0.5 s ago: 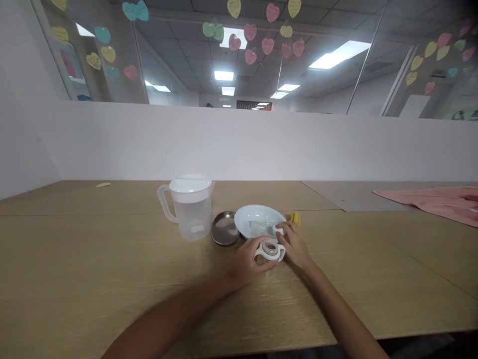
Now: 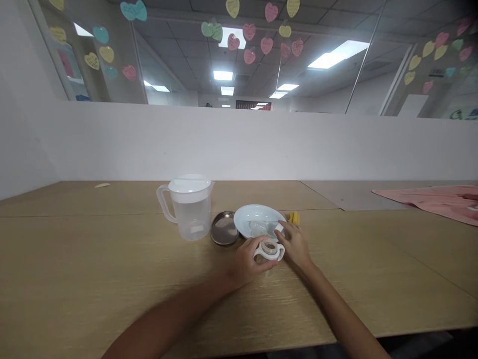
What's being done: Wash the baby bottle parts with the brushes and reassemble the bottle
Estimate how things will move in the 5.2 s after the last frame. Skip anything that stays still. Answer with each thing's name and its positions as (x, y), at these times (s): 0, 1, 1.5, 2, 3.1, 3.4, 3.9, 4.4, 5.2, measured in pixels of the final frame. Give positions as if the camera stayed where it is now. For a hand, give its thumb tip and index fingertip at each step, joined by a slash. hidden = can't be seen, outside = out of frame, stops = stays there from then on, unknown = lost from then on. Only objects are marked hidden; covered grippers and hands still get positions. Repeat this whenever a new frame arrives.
translucent plastic pitcher with white lid: (192, 207) (192, 207) (192, 208) (193, 205) (203, 204) (203, 205) (203, 202) (223, 209) (227, 213)
left hand: (277, 264)/(269, 240) (266, 248)/(259, 221) (159, 186)/(161, 186) (172, 181)/(173, 180) (221, 200)/(217, 180) (221, 200)/(215, 179) (196, 179)/(188, 166) (234, 200)/(225, 173) (245, 217)/(240, 183)
right hand: (277, 231)/(277, 223) (281, 230)/(278, 228) (282, 230)/(278, 229) (282, 230)/(279, 230) (282, 229)/(278, 229) (288, 226)/(280, 231) (267, 253)/(269, 232) (261, 252)/(270, 227) (258, 251)/(263, 234)

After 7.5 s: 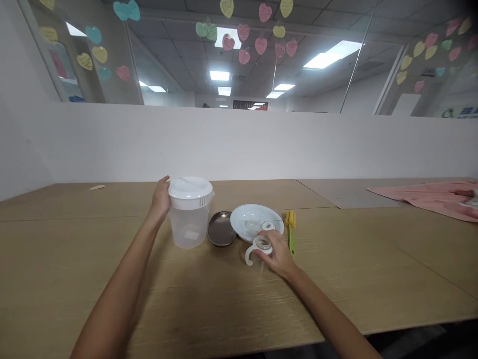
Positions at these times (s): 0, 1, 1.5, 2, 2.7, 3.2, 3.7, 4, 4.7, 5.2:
yellow sponge brush with green handle: (291, 230) (290, 228) (291, 228) (285, 224) (275, 218) (269, 223) (277, 215) (280, 209) (277, 214) (266, 217)
clear bottle nipple with weighted straw: hidden hidden (252, 223) (249, 211) (247, 201) (238, 193) (247, 203) (246, 201) (245, 197) (233, 200)
left hand: (168, 183)/(171, 176) (256, 228)/(252, 233) (257, 231)/(254, 227) (256, 220)/(255, 214) (250, 202)/(251, 200) (240, 195)/(242, 193) (250, 201)/(250, 206) (248, 200)/(250, 202) (245, 196)/(250, 198) (234, 199)/(234, 202)
right hand: (256, 250)/(258, 238) (287, 234)/(290, 232) (290, 232)/(292, 229) unknown

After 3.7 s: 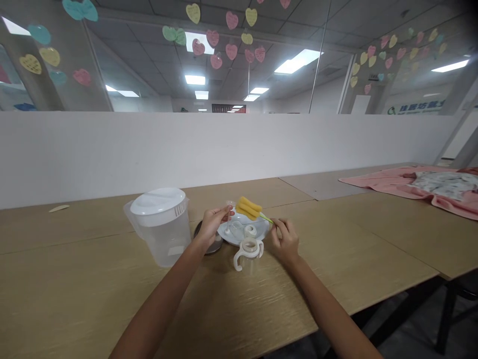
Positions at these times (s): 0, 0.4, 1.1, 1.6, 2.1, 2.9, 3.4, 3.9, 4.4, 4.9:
yellow sponge brush with green handle: (261, 215) (264, 210) (261, 215) (251, 219) (255, 215) (257, 214) (256, 221) (263, 208) stops
clear bottle nipple with weighted straw: (230, 207) (229, 206) (228, 202) (217, 206) hidden hidden hidden hidden hidden (202, 230)
clear plastic bottle cap: (238, 231) (238, 231) (238, 231) (238, 231) (238, 231) (229, 214) (236, 221) (212, 217) (211, 237) hidden
left hand: (233, 206)/(234, 211) (231, 205)/(234, 206) (228, 201)/(233, 202) (218, 205)/(219, 208) (216, 224)/(213, 228) (231, 223)/(230, 204) (238, 213)/(238, 219) (205, 223)/(215, 214) (210, 234)/(214, 229) (238, 224)/(242, 222)

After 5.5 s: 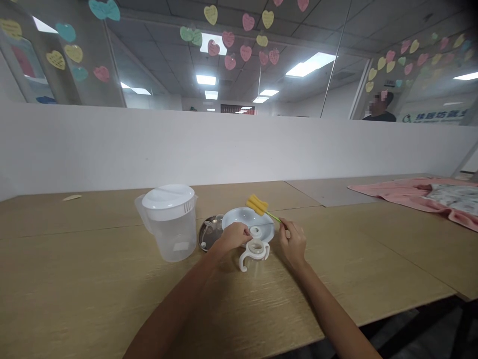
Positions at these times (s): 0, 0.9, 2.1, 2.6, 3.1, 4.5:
yellow sponge brush with green handle: (267, 212) (269, 216) (272, 214) (271, 219) (262, 224) (266, 221)
white bottle collar ring: (255, 232) (255, 232) (254, 231) (258, 229) (248, 207) (220, 239)
left hand: (252, 239)/(250, 240) (217, 223)/(217, 224) (253, 241)/(255, 235) (261, 235)/(257, 235) (248, 211)/(245, 212) (217, 245)/(220, 235)
right hand: (283, 226)/(278, 220) (284, 229)/(281, 225) (287, 227)/(283, 223) (285, 232)/(282, 228) (279, 236)/(274, 231) (282, 232)/(278, 229)

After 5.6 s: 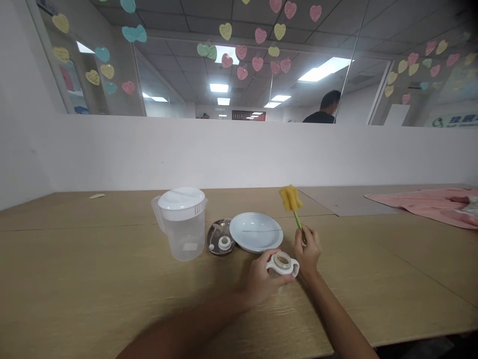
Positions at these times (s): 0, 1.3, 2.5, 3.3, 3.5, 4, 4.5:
clear baby bottle with white handles: (281, 269) (244, 219) (262, 264) stops
yellow sponge brush with green handle: (296, 213) (279, 230) (284, 244) (281, 241) stops
clear bottle nipple with weighted straw: (216, 229) (216, 229) hidden hidden hidden hidden (238, 208)
thin wire straw brush: (260, 230) hidden hidden hidden hidden (280, 187) (296, 178)
left hand: (297, 283)/(287, 255) (255, 224)/(264, 221) (257, 229)/(256, 226) (230, 236)/(227, 231) (229, 240)/(226, 235) (226, 232)/(225, 230) (241, 211)/(243, 209)
right hand: (300, 232)/(297, 225) (303, 233)/(302, 245) (280, 226)/(283, 227) (254, 241)/(252, 237) (258, 243)/(255, 242) (281, 188)/(277, 186) (280, 178)/(273, 184)

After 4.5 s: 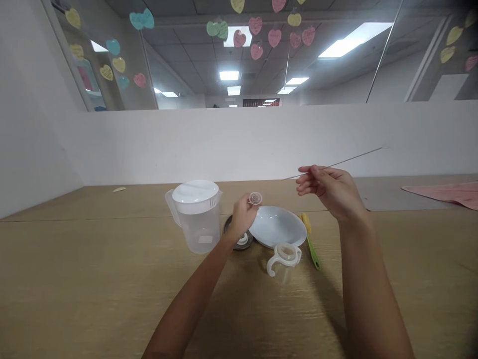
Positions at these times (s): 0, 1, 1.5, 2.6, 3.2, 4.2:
clear bottle nipple with weighted straw: (255, 200) (273, 209) (272, 207) (277, 195) (261, 197) (267, 200)
thin wire straw brush: (335, 166) (279, 182) (277, 194) (290, 186) (262, 183) hidden
left hand: (258, 204)/(260, 202) (278, 207)/(282, 212) (280, 211)/(280, 210) (278, 201)/(280, 208) (266, 199)/(269, 207) (272, 207)/(277, 208)
right hand: (309, 167)/(298, 174) (275, 182)/(270, 193) (277, 185)/(274, 194) (296, 170)/(288, 182) (262, 189)/(260, 197) (284, 203)/(285, 203)

